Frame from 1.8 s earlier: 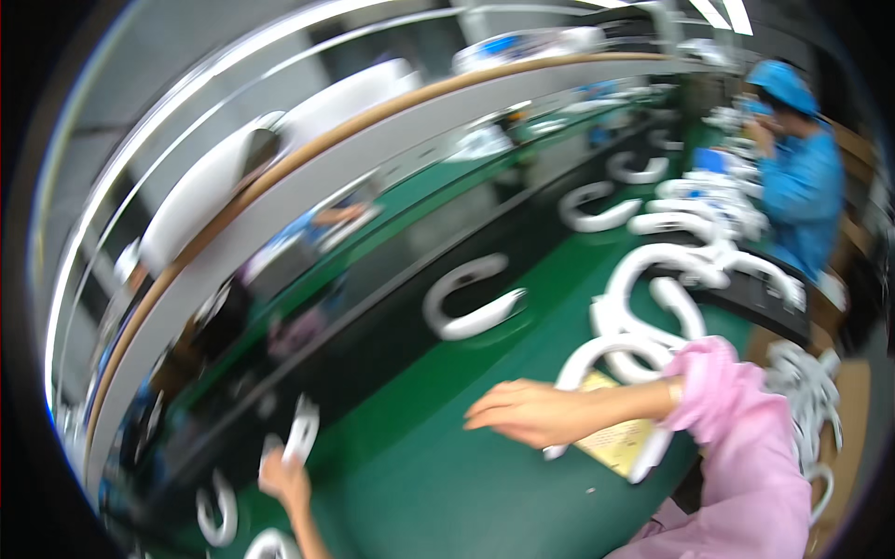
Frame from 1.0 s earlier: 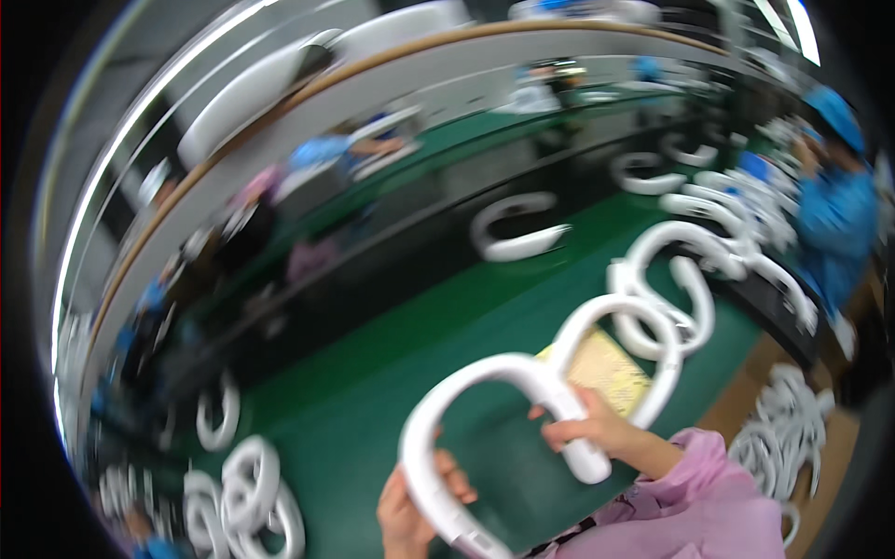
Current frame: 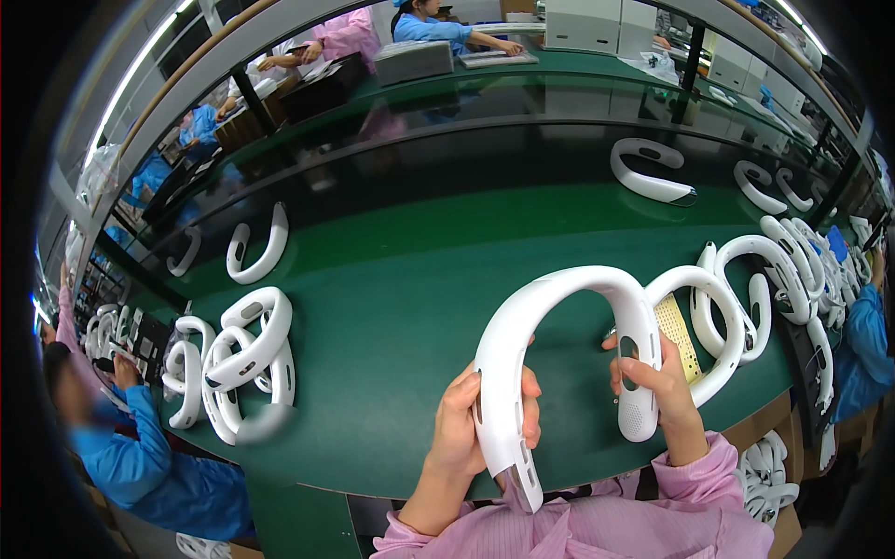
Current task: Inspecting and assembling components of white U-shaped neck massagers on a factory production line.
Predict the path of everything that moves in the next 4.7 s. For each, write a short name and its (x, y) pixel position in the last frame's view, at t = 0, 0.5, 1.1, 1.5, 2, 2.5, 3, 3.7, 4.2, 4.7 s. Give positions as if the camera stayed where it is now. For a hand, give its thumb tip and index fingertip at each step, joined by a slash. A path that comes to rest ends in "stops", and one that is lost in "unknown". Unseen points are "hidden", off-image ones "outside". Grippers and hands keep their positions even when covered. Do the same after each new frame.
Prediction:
white U-shaped neck massager: (571, 279) (567, 262) (521, 260) (491, 261) (492, 261) (499, 255) (486, 248) stops
yellow sticker sheet: (671, 335) (671, 335) (671, 335) (651, 350) (643, 377) (643, 400) (639, 419) stops
white U-shaped neck massager: (692, 275) (692, 275) (692, 275) (692, 275) (710, 317) (711, 310) stops
left hand: (469, 369)/(524, 342) (467, 366)/(523, 358) (459, 377)/(484, 341) (448, 390)/(488, 368) (453, 398)/(479, 368) (450, 388)/(491, 375) (439, 388)/(457, 330) (438, 388)/(448, 313) (443, 383)/(455, 313) (459, 381)/(450, 311)
right hand: (626, 367)/(617, 333) (609, 360)/(598, 341) (743, 376)/(741, 364) (662, 412)/(659, 401) (604, 469)/(628, 427) (641, 440)/(656, 415) (635, 460)/(648, 446) (635, 463)/(643, 454) stops

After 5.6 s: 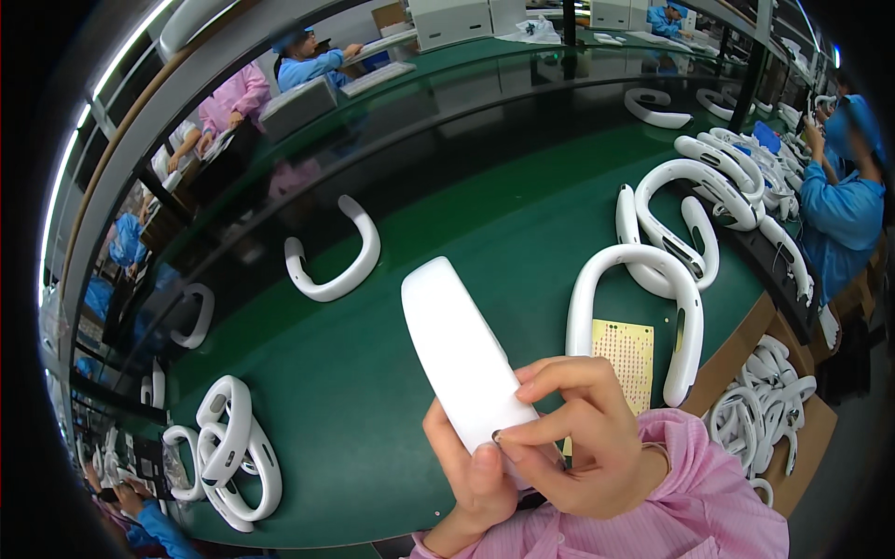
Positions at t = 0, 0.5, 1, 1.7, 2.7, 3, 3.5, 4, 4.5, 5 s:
white U-shaped neck massager: (445, 314) (440, 298) (514, 252) (553, 209) (833, 320) (810, 346) (809, 376) (807, 402) hidden hidden
white U-shaped neck massager: (343, 285) (343, 285) (343, 285) (343, 285) (428, 231) (440, 224) (440, 219) (389, 224) (284, 265) (460, 295)
left hand: (483, 450)/(457, 380) (468, 440)/(455, 382) (529, 396)/(518, 332) (592, 373)/(560, 303) (422, 245)/(412, 228) (434, 238)/(425, 222) (433, 230)/(431, 208) (401, 249)/(395, 225) (280, 326)/(314, 306) (426, 455)/(472, 372)
right hand: (511, 440)/(518, 440) (533, 464)/(503, 386) (551, 464)/(573, 341) (575, 448)/(610, 316) (805, 379)/(818, 343) (813, 369)/(793, 362) (805, 391)/(796, 389) (798, 410)/(795, 409) (759, 404)/(763, 405) (656, 358)/(654, 310)

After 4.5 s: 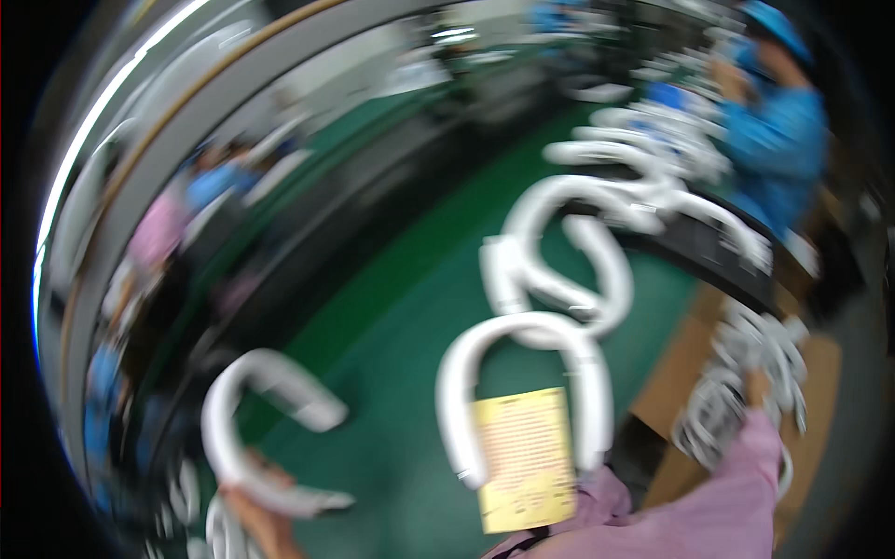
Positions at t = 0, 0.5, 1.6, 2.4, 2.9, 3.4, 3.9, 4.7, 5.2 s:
white U-shaped neck massager: (220, 412) (317, 443) (277, 437) (324, 483) (325, 482) (276, 449) (333, 440) (358, 421) (396, 512)
left hand: (219, 477)/(244, 450) outside/(337, 508) (291, 544)/(303, 494) (429, 536)/(404, 513) (423, 536)/(407, 517) outside/(332, 491) (299, 552)/(321, 515) (335, 508)/(369, 483) outside/(322, 498)
right hand: (746, 374)/(750, 373) (544, 444)/(529, 395) (435, 469)/(412, 431) (430, 533)/(412, 510) (440, 531)/(417, 509) (422, 547)/(396, 501) (437, 501)/(425, 440) (431, 513)/(363, 506) (440, 481)/(440, 430)

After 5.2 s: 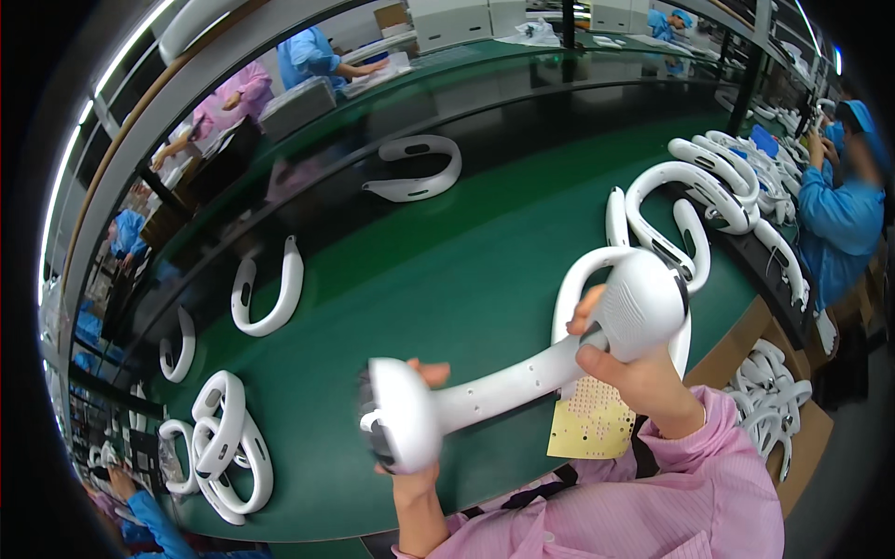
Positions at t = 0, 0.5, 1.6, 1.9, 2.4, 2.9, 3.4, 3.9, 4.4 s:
white U-shaped neck massager: (510, 387) (492, 460) (510, 448) (533, 362) (566, 196) (580, 117) stops
white U-shaped neck massager: (453, 165) (453, 165) (453, 165) (453, 165) (453, 165) (548, 108) (458, 169) (337, 412) (398, 446)
left hand: (385, 460)/(409, 363) (373, 373)/(408, 337) (403, 387)/(440, 336) (425, 287)/(462, 256) (487, 153)/(517, 152) (521, 163)/(511, 147) (350, 328)/(416, 290) (354, 471)/(396, 423) (400, 533)/(426, 460)
right hand: (571, 359)/(580, 309) (585, 278)/(554, 323) (597, 270)/(561, 315) (585, 266)/(580, 272) (611, 160)/(609, 168) (614, 164)/(604, 167) (592, 346)/(569, 310) (541, 392)/(522, 385) (510, 406)/(492, 393)

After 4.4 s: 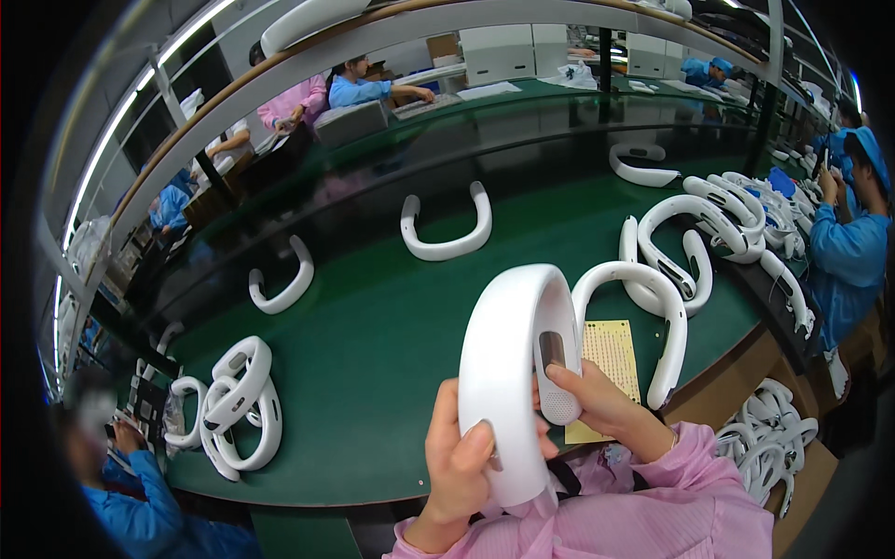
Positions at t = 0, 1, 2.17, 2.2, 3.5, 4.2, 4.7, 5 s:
white U-shaped neck massager: (515, 300) (505, 255) (457, 308) (452, 300) (473, 159) stops
white U-shaped neck massager: (447, 250) (447, 250) (447, 250) (447, 250) (561, 220) (577, 231) (491, 249) (470, 239)
left hand: (479, 416)/(494, 376) (440, 359)/(478, 354) (376, 310)/(414, 302) (376, 311)/(410, 300) (408, 265)/(412, 255) (495, 371)/(494, 328) (380, 337)/(435, 334) (376, 329)/(420, 319)
right hand: (548, 368)/(532, 365) (544, 355)/(527, 284) (511, 258)/(516, 254) (506, 253)/(511, 249) (541, 216)/(544, 196) (599, 293)/(586, 191) (592, 302)/(553, 310) (574, 287)/(535, 305)

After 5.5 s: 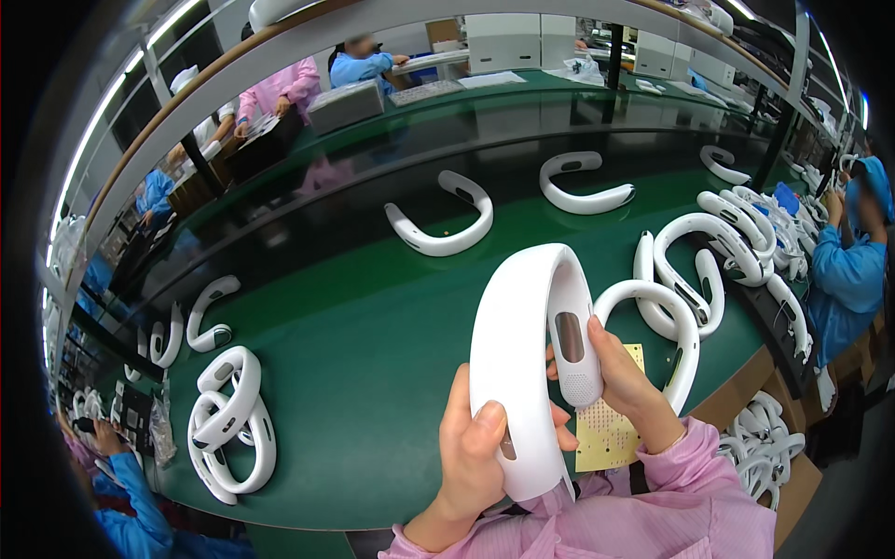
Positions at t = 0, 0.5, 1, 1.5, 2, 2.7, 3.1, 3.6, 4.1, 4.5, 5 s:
white U-shaped neck massager: (524, 277) (536, 287) (498, 324) (592, 327) (543, 432) (550, 442) (525, 424) (489, 309) (454, 210) stops
white U-shaped neck massager: (461, 242) (461, 242) (461, 242) (461, 242) (461, 242) (461, 242) (461, 242) (461, 242) (605, 175) (585, 165) (472, 263)
left hand: (487, 391)/(518, 367) (403, 385)/(449, 365) (458, 372)/(472, 355) (479, 439)/(457, 368) (392, 357)/(458, 343) (448, 383)/(487, 358) (420, 367)/(450, 345) (406, 262)/(434, 244) (390, 246)/(400, 241) (529, 274)/(527, 204) (356, 382)/(431, 346)
right hand: (594, 317)/(554, 334) (624, 372)/(596, 347) (578, 418)/(572, 324) (620, 351)/(636, 293) (620, 268)/(595, 302) (641, 292)/(600, 312) (617, 303)/(591, 315) (544, 242)/(543, 261) (563, 208)/(569, 187) (579, 259)/(565, 233) (617, 344)/(545, 360)

